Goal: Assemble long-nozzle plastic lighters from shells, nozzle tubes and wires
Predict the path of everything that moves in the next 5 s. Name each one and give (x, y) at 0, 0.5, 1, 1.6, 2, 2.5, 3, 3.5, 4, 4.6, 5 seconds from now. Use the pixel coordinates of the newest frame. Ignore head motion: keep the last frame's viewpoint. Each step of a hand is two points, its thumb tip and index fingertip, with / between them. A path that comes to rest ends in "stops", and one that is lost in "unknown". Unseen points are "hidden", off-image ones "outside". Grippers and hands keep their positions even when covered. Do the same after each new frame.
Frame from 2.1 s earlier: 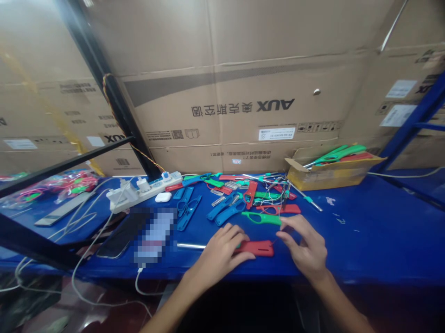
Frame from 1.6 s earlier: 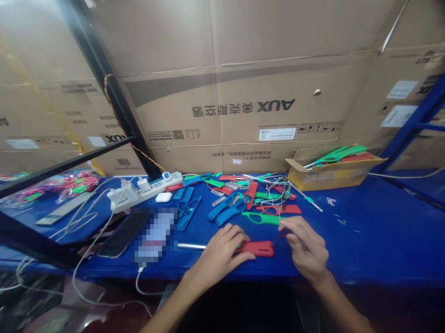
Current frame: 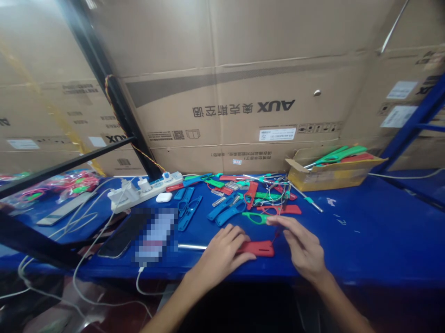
red long-nozzle lighter: (246, 247) (247, 247) (247, 247) (247, 247) (247, 246) (247, 247) (246, 236) (271, 207) (265, 210) (266, 211) (262, 215)
small screwdriver: (277, 232) (278, 230) (280, 233) (279, 229) (285, 223) (263, 228) (259, 228) (256, 227) stops
left hand: (256, 259)/(251, 245) (257, 259)/(250, 245) (257, 260)/(250, 246) (257, 261)/(250, 245) (256, 258)/(253, 242) (255, 259)/(253, 236) (244, 245)/(249, 243) (245, 240)/(242, 243) stops
right hand: (284, 232)/(276, 220) (281, 233)/(282, 226) (288, 230)/(275, 221) (281, 230)/(279, 225) (292, 221)/(291, 215) (267, 235)/(264, 229) (250, 246)/(243, 222) (273, 222)/(268, 216) (271, 221)/(268, 229) (270, 222)/(267, 230) (268, 224)/(265, 231)

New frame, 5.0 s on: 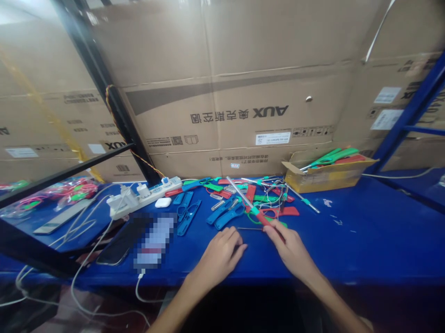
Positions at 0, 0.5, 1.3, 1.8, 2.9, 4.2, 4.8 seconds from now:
red long-nozzle lighter: (260, 217) (259, 216) (258, 216) (258, 218) (342, 155) (345, 160) (345, 160)
green lighter shell: hidden hidden hidden hidden hidden (219, 187) (239, 190)
left hand: (245, 243)/(241, 249) (244, 244)/(241, 249) (244, 244)/(241, 249) (244, 244)/(241, 248) (246, 246)/(241, 250) (220, 193)/(219, 186) (233, 192)/(239, 185)
right hand: (266, 226)/(263, 233) (264, 226)/(261, 228) (263, 226)/(260, 229) (262, 228)/(261, 234) (323, 138)/(328, 147) (259, 195)/(254, 198) (258, 200)/(253, 194)

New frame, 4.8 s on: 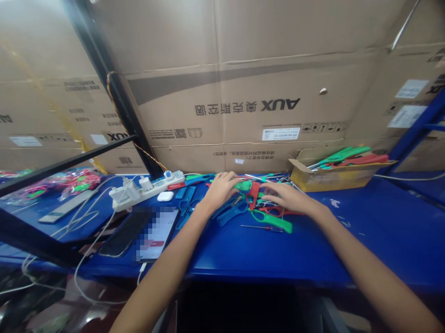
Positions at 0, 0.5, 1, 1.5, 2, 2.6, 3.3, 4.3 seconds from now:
green lighter shell: (243, 187) (253, 197) (250, 232) stops
metal nozzle tube with teal collar and wires: hidden hidden hidden hidden (287, 192) (273, 181) (279, 170) (284, 167)
left hand: (237, 189)/(243, 182) (249, 188)/(250, 175) (235, 190)/(236, 190) (240, 195)/(240, 198) (244, 198)/(244, 201) (249, 190)/(251, 176) (264, 197)/(267, 192) (243, 177)/(244, 173)
right hand: (263, 197)/(257, 191) (264, 200)/(262, 201) (270, 241)/(259, 233) (289, 194)/(287, 195) (289, 196)/(286, 194) (274, 183)/(271, 180) (280, 174)/(275, 168) (284, 170)/(283, 165)

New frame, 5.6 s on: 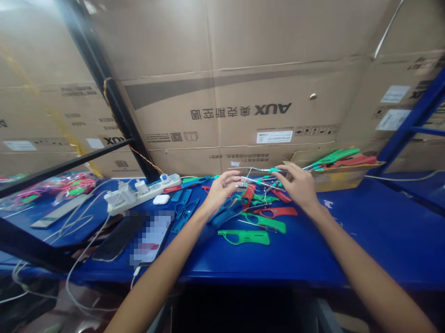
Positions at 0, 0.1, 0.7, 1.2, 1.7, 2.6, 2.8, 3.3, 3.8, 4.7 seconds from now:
left hand: (243, 185)/(240, 174) (244, 189)/(241, 174) (236, 175)/(233, 180) (234, 180)/(235, 177) (255, 192)/(251, 194) (242, 183)/(246, 184) (240, 182)/(243, 185) (238, 181)/(240, 189) (240, 183)/(239, 193) (241, 183)/(246, 182)

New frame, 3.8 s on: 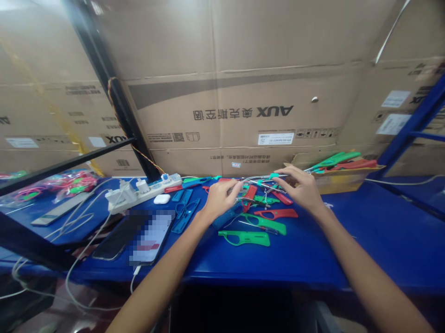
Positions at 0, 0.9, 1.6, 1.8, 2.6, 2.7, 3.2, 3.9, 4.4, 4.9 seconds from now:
metal nozzle tube with teal collar and wires: (275, 176) (274, 177) (266, 182) (266, 182) (260, 185) (260, 185) (260, 184) (261, 176) (248, 192) (247, 194)
left hand: (241, 184)/(240, 194) (242, 184)/(247, 183) (249, 188)/(251, 184) (248, 187)/(250, 186) (248, 192)/(253, 188) (249, 193)/(254, 189) (253, 194)/(256, 192) (257, 194)/(258, 198) (257, 199)/(258, 185) (254, 197)/(256, 189)
right hand: (274, 179)/(274, 175) (274, 181)/(273, 177) (266, 186)/(263, 182) (266, 185)/(264, 182) (262, 187)/(258, 189) (262, 187)/(259, 191) (263, 185)/(259, 181) (257, 182)/(256, 194) (252, 192)/(257, 206) (253, 192)/(256, 205)

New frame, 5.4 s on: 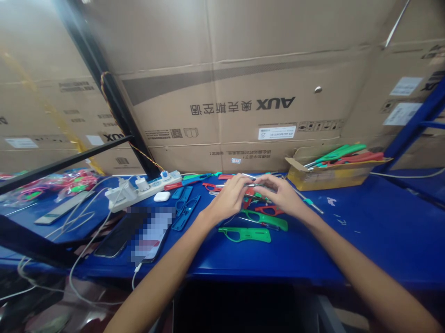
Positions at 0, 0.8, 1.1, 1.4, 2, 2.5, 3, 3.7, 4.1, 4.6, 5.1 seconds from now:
metal nozzle tube with teal collar and wires: (245, 185) (226, 179) (223, 180) (226, 180) (206, 233) (205, 239) stops
left hand: (248, 188)/(256, 185) (235, 174)/(234, 178) (236, 175)/(236, 178) (238, 177)/(238, 176) (228, 236)/(232, 231) (226, 235)/(229, 234) (225, 236)/(230, 235) (225, 236)/(227, 234) (226, 235)/(229, 235) (229, 236)/(229, 239) (228, 238)/(231, 238)
right hand: (254, 189)/(254, 186) (261, 187)/(263, 180) (261, 186)/(262, 184) (262, 183)/(264, 185) (261, 243)/(256, 241) (256, 239)/(251, 237) (255, 241)/(248, 241) (256, 241)/(249, 240) stops

